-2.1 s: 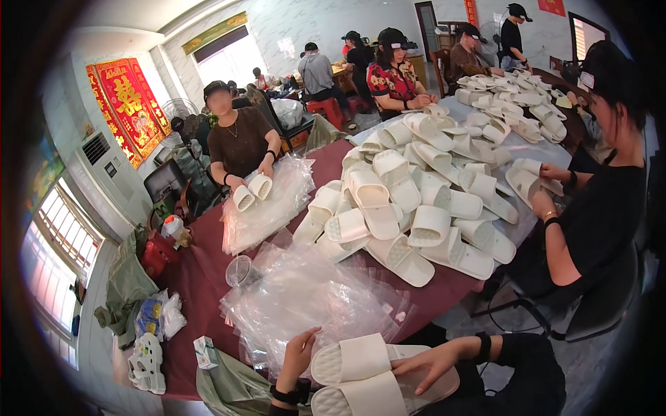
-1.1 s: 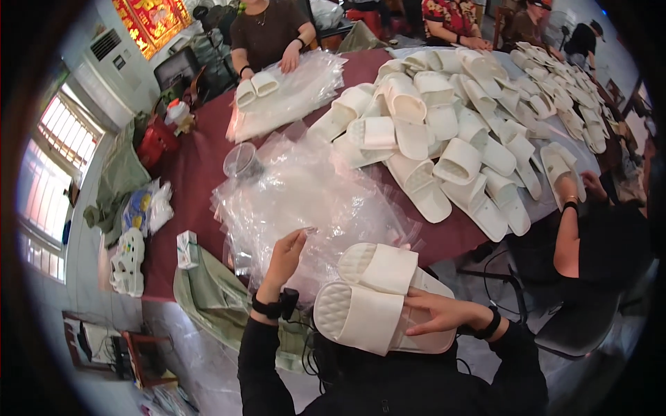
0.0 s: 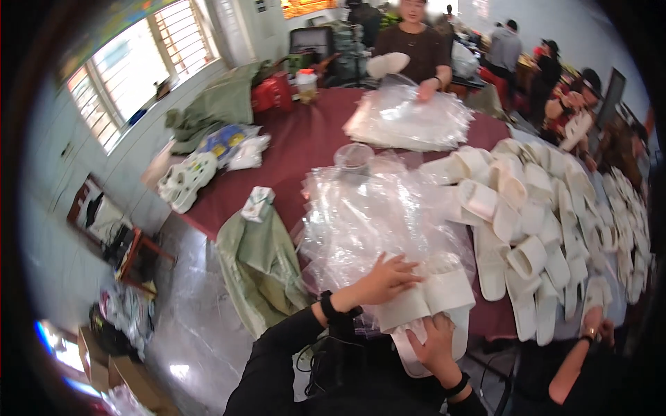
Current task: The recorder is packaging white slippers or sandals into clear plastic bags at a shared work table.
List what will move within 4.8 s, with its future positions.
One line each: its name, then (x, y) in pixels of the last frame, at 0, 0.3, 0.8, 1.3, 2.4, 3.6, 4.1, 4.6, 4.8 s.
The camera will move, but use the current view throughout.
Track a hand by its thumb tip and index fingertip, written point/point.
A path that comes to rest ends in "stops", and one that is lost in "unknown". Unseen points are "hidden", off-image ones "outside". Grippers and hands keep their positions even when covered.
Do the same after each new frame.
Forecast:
pair of white slippers: (427, 310) (425, 297) (426, 287) (421, 276) (409, 257) (394, 246) (394, 245) (394, 241) (399, 239)
clear plastic bag: (390, 239) (376, 239) (376, 244) (382, 244) (391, 247) (391, 246) (393, 246) (392, 245) (397, 242)
left hand: (411, 285)/(420, 277) (410, 308)/(419, 274) (404, 310)/(427, 289) (399, 295)/(395, 263) (385, 303)/(371, 275) (366, 288)/(342, 261) (364, 288)/(342, 264) (371, 285)/(348, 260) (376, 284)/(353, 261)
right hand: (408, 335)/(423, 316) (406, 327)/(424, 306) (409, 312)/(422, 294) (394, 283)/(410, 257) (402, 326)/(408, 293) (396, 321)/(409, 288) (399, 312)/(411, 288) (404, 307)/(410, 287) (407, 308)/(413, 288)

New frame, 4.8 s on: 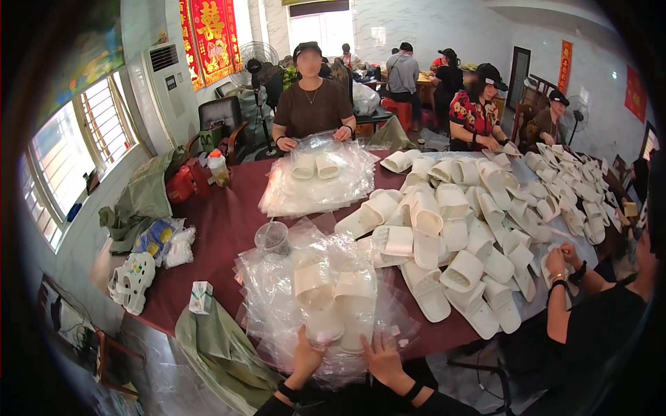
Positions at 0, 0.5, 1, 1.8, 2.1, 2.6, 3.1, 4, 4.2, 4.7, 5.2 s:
pair of white slippers: (335, 296) (336, 300) (335, 298) (336, 296) (342, 300) (339, 313) (325, 315) (215, 364) (194, 377) (226, 395) (260, 391)
clear plastic bag: (334, 300) (334, 303) (334, 302) (334, 300) (339, 303) (337, 314) (323, 314) (217, 364) (197, 379) (228, 395) (265, 395)
clear plastic bag: hidden hidden hidden hidden hidden hidden hidden (314, 309) (314, 309) (344, 342) (345, 338)
left hand: (329, 341)/(301, 326) (330, 339)/(307, 323) (325, 344)/(304, 329) (321, 343)/(328, 343) (334, 357)/(342, 348) (309, 337)/(324, 327) (312, 344)/(330, 338) outside/(219, 404) outside/(206, 413) outside/(245, 415) (265, 405)/(263, 398)
right hand: (364, 353)/(363, 335) (357, 353)/(363, 329) (369, 342)/(373, 324) (334, 368)/(340, 326) (358, 346)/(353, 321) (371, 335)/(364, 314) (352, 352)/(343, 334) (339, 362)/(332, 343) (341, 362)/(335, 345) (338, 361)/(332, 340) (341, 361)/(333, 339)

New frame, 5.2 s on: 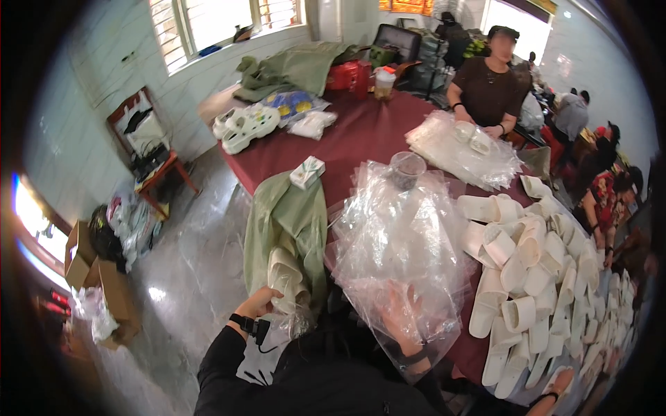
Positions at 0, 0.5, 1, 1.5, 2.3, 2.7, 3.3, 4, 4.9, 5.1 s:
clear plastic bag: (402, 291) (404, 281) (403, 274) (402, 268) (407, 255) (405, 252) stops
left hand: (282, 296)/(285, 290) (287, 250)/(293, 248) (281, 254)/(275, 257) (275, 287)/(270, 290) (390, 281)/(408, 264) (390, 277)/(405, 257) (389, 265)/(399, 238) unknown
right hand: (380, 307)/(390, 285) (373, 304)/(385, 284) (367, 299)/(379, 281) (366, 301)/(377, 282) (372, 300)/(388, 279) (372, 300)/(393, 280) (383, 299)/(405, 284) (387, 300)/(410, 286) stops

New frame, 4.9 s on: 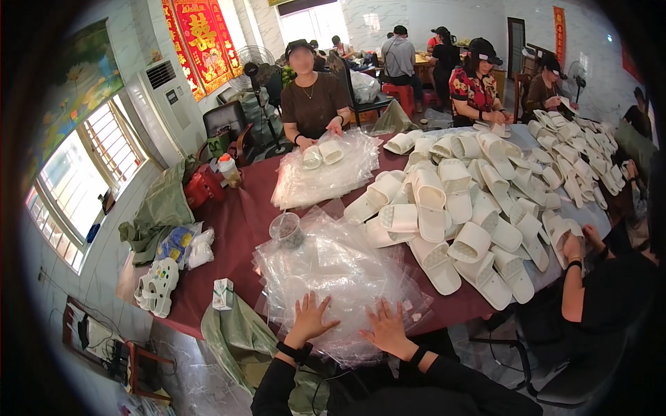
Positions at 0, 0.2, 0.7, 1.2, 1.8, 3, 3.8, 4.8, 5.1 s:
right hand: (360, 331)/(369, 308) (360, 331)/(369, 307) (361, 331)/(370, 309) (362, 332)/(369, 308) (364, 333)/(371, 310) (371, 318)/(378, 293) (381, 313)/(387, 289) (466, 209)/(471, 196) (474, 191)/(475, 185)

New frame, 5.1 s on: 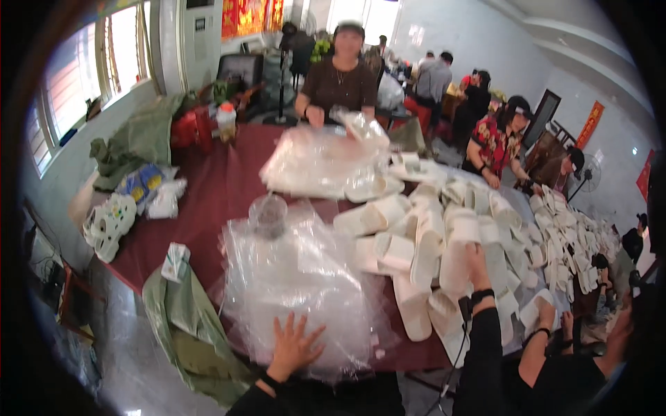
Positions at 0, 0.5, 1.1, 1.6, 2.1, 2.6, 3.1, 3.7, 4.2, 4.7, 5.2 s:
pair of white slippers: (465, 243) (466, 245) (491, 216) (449, 251) (377, 307) (366, 341) (358, 345) (356, 340) (368, 363) (349, 335) (352, 400)
left hand: (326, 344)/(326, 325) (325, 345)/(327, 326) (321, 341)/(323, 322) (325, 339)/(326, 318) (330, 329)/(327, 308) (313, 316)/(314, 291) (308, 315)/(316, 296) (308, 314)/(318, 294) (304, 313)/(313, 288) (305, 359)/(305, 340) (305, 340)/(306, 326)
right hand: (472, 244)/(475, 237) (481, 241)/(477, 236) (515, 222)/(513, 212) (496, 242)/(489, 231) (404, 301)/(390, 293) (393, 335)/(382, 333) (366, 356)/(357, 348) (361, 342)/(359, 335) (380, 364)/(377, 348) (354, 327)/(350, 313) (370, 393)/(359, 379)

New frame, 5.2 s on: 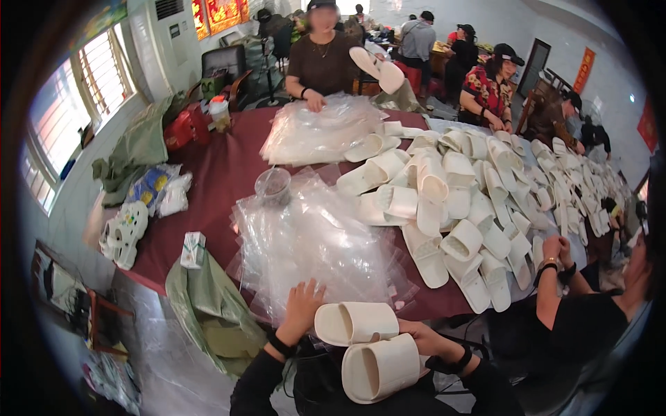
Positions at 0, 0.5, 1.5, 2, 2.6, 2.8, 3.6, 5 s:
pair of white slippers: (373, 347) (379, 345) (368, 314) (376, 316) (394, 301) (394, 290) (377, 297) (379, 308)
clear plastic bag: (312, 252) (312, 252) (317, 242) (319, 245) (315, 253) (317, 247) (329, 246) (298, 243)
left hand: (323, 301)/(322, 288) (319, 255)/(316, 258) (314, 271)/(326, 252) (317, 259)/(325, 251) (321, 274)/(338, 257) (326, 278)/(345, 250) (355, 275)/(370, 255) (308, 268)/(321, 251)
right hand: (391, 342)/(379, 329) (395, 344)/(383, 330) (378, 319)/(372, 305) (389, 320)/(381, 309) (401, 305)/(401, 295) (393, 301)/(396, 290) (364, 312)/(367, 299) (394, 318)/(385, 307)

